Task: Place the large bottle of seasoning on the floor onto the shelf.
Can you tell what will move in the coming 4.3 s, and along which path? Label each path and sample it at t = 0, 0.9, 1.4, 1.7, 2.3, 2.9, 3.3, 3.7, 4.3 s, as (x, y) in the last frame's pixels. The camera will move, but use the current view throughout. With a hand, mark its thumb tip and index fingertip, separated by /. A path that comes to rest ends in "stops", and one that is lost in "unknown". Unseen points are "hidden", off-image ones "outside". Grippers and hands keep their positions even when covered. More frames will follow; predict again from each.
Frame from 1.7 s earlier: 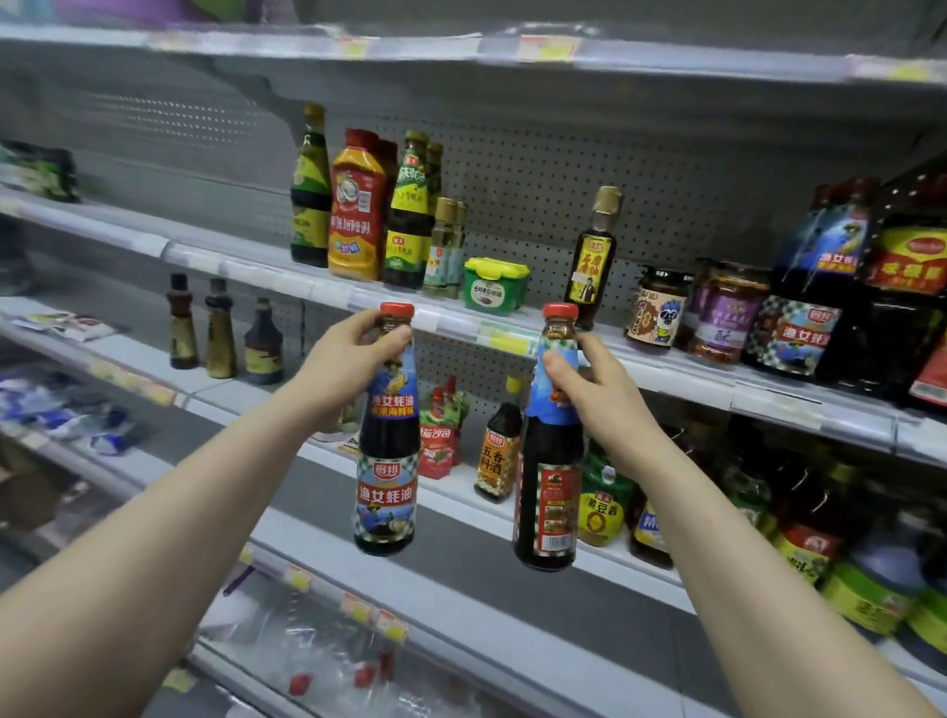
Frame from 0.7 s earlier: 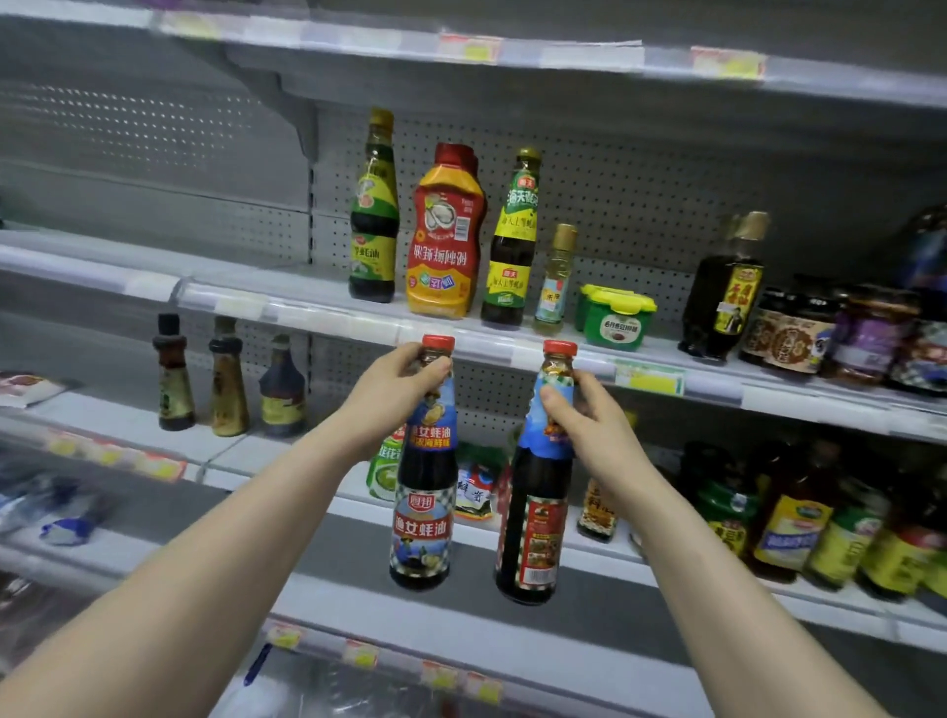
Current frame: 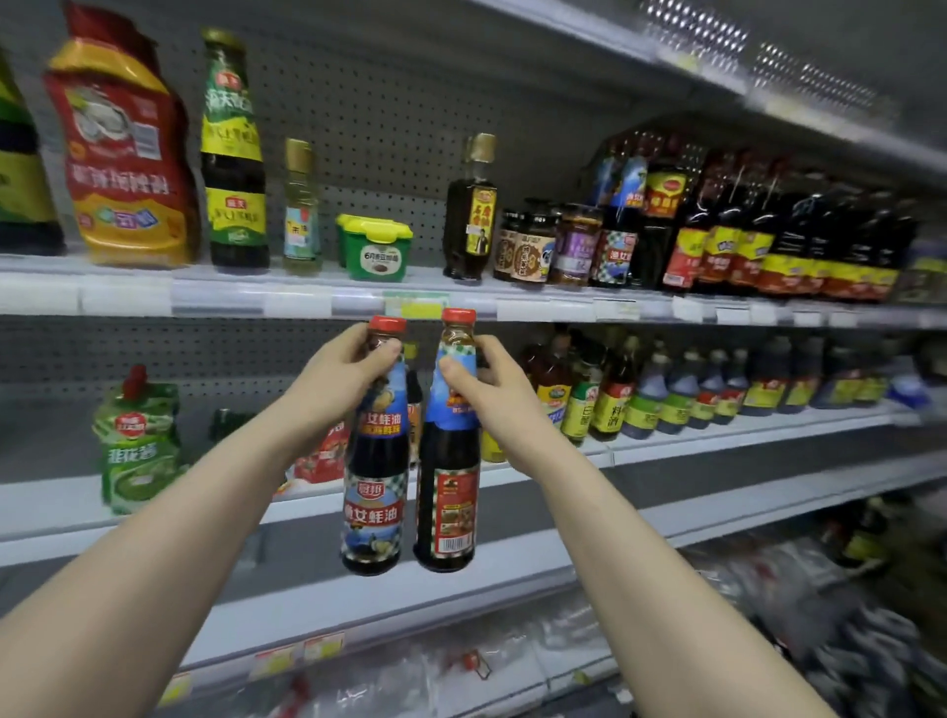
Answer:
oyster sauce bottle with blue label and red cap: (450, 444) (664, 396) (662, 343) (675, 331) (696, 214) (666, 214) (658, 214) (646, 214) (650, 216)
oyster sauce bottle with blue label and red cap: (377, 449) (566, 406) (578, 368) (579, 367) (610, 343) (629, 338) stops
left hand: (396, 340)/(405, 337) (595, 312)/(600, 308) (602, 278)/(592, 268) (606, 280)/(600, 272) (627, 262)/(619, 255) (642, 268)/(638, 262) (647, 267)/(639, 264) (644, 263)/(646, 258) (649, 263)/(646, 256)
right hand: (438, 356)/(452, 341) (613, 334)/(609, 319) (638, 278)/(638, 262) (661, 268)/(660, 260) (711, 150)/(709, 147) (666, 157)/(659, 157) (660, 157)/(652, 159) (646, 160)/(639, 167) (633, 195)/(640, 178)

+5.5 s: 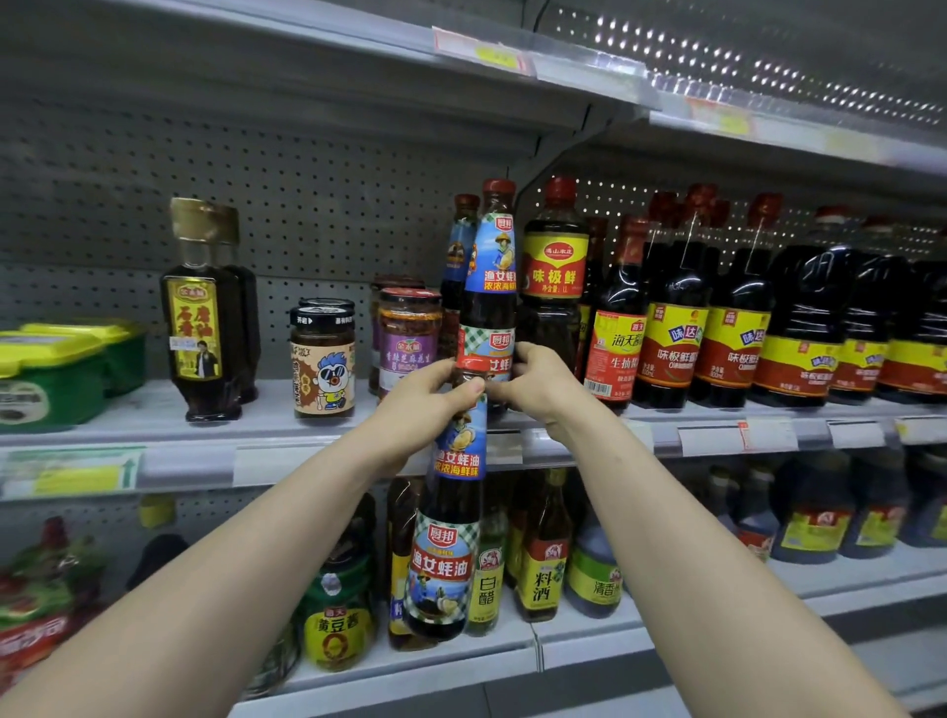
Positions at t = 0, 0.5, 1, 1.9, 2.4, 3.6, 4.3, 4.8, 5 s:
oyster sauce bottle with blue label and red cap: (490, 301) (488, 302) (472, 288) stops
oyster sauce bottle with blue label and red cap: (448, 508) (437, 501) (465, 425) (503, 293) (486, 294) (477, 300) (479, 296) (485, 304) (485, 304)
left hand: (480, 378)/(487, 366) (465, 378)/(471, 371) (471, 305)/(467, 308) (496, 327)/(500, 322) (479, 324)/(488, 322) (471, 338)/(477, 334) (474, 379)/(478, 351) (470, 466)/(467, 410) (469, 546)/(469, 477)
right hand: (475, 391)/(489, 362) (477, 382)/(512, 353) (457, 473)/(473, 446) (473, 368)/(511, 351) (461, 362)/(504, 345) (459, 387)/(489, 365) (467, 388)/(500, 356) (509, 470)/(536, 415) (504, 546)/(531, 478)

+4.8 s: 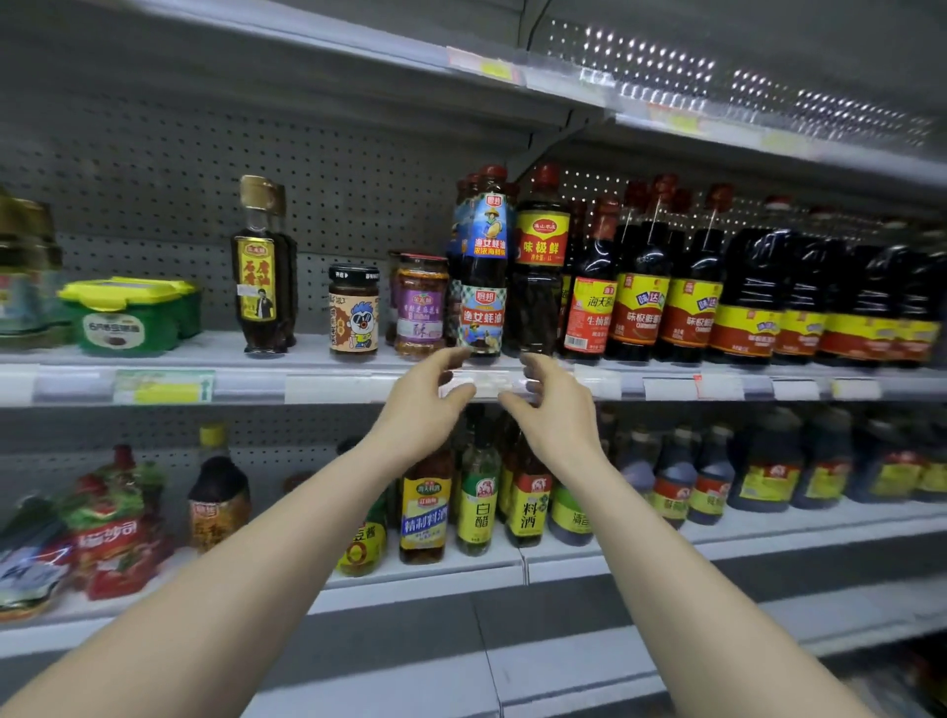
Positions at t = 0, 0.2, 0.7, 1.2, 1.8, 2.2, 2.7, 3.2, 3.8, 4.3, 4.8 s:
left hand: (472, 382)/(469, 344) (470, 434)/(470, 389) (528, 649)/(524, 591) outside outside outside outside outside outside outside outside
right hand: (501, 390)/(523, 352) (496, 436)/(517, 393) (556, 668)/(566, 594) outside outside outside outside outside outside outside outside

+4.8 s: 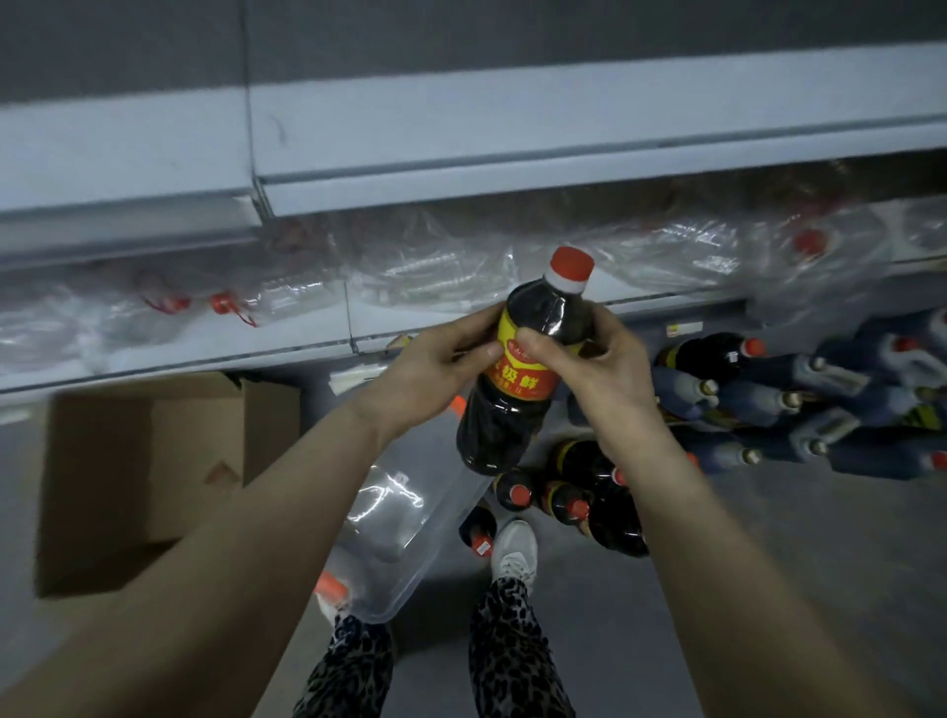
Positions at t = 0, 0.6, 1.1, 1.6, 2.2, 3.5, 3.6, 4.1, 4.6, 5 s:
left hand: (491, 354)/(501, 307) (426, 237)/outside unknown

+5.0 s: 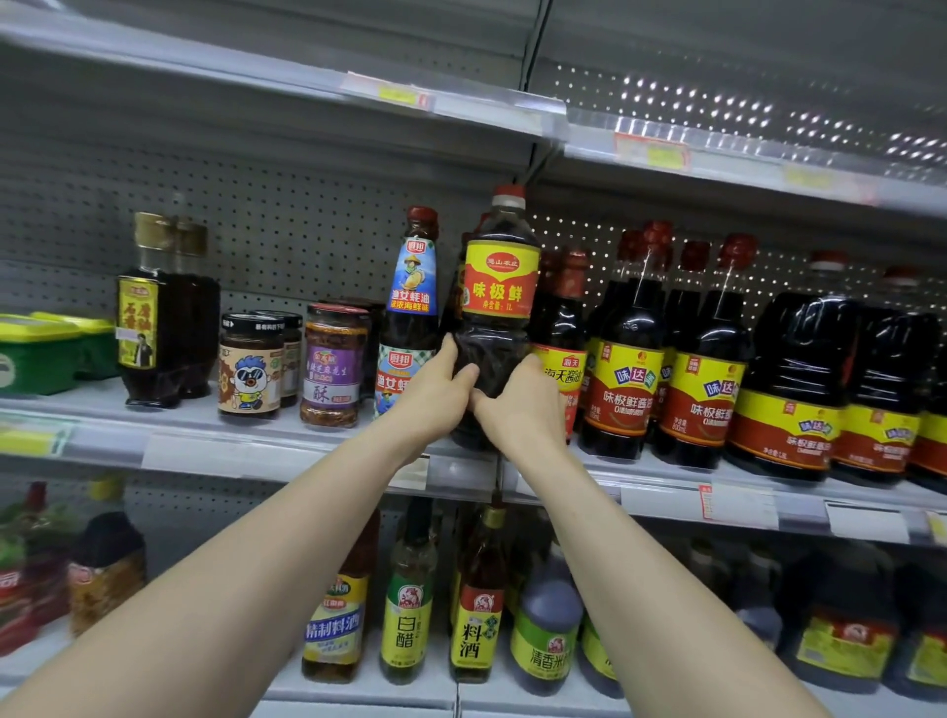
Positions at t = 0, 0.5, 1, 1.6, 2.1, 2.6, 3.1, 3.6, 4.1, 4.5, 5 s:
large plastic soy sauce bottle with red and yellow label: (494, 320) (489, 320) (485, 328) (484, 328) (481, 335) stops
left hand: (471, 361)/(460, 326) (464, 366)/(445, 322) (461, 376)/(460, 349) (461, 381)/(458, 352) (500, 440)/(497, 396) (641, 615)/(616, 543) outside outside outside outside outside
right hand: (467, 381)/(514, 373) (465, 377)/(503, 372) (456, 388)/(498, 380) (487, 386)/(512, 376) (532, 434)/(557, 401) (669, 611)/(676, 551) outside outside outside outside outside

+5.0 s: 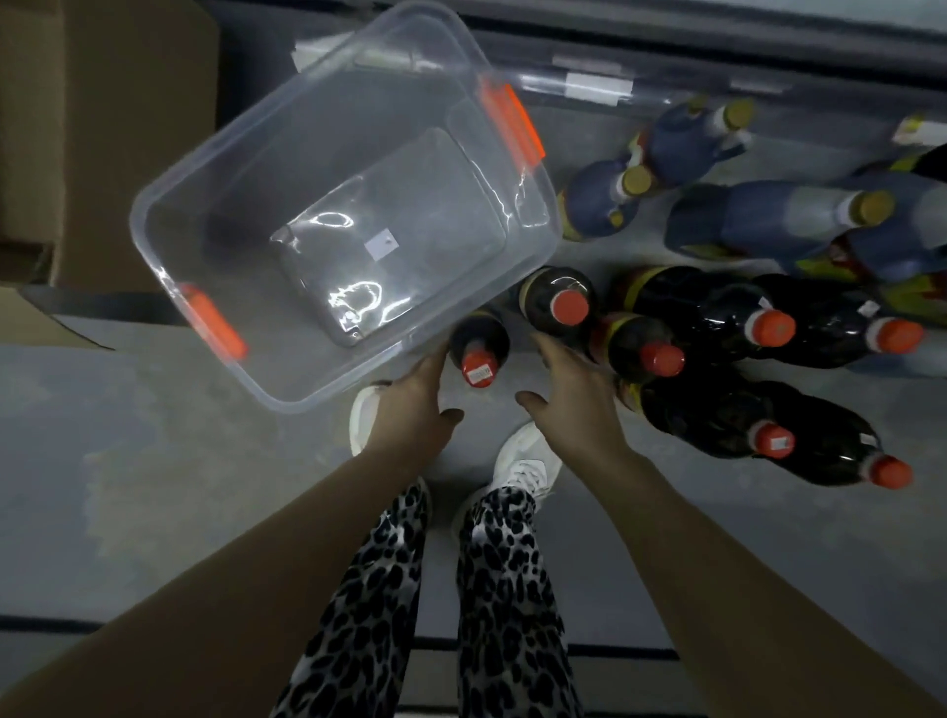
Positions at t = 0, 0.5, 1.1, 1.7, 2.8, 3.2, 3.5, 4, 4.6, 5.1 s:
glass soy sauce bottle with long neck and red cap: (479, 345) (486, 348) (489, 401) hidden hidden hidden hidden hidden hidden hidden
left hand: (460, 411)/(444, 337) (496, 376)/(471, 313) (502, 391)/(486, 356) unknown
right hand: (518, 395)/(532, 332) (488, 379)/(506, 319) (491, 425)/(499, 375) unknown

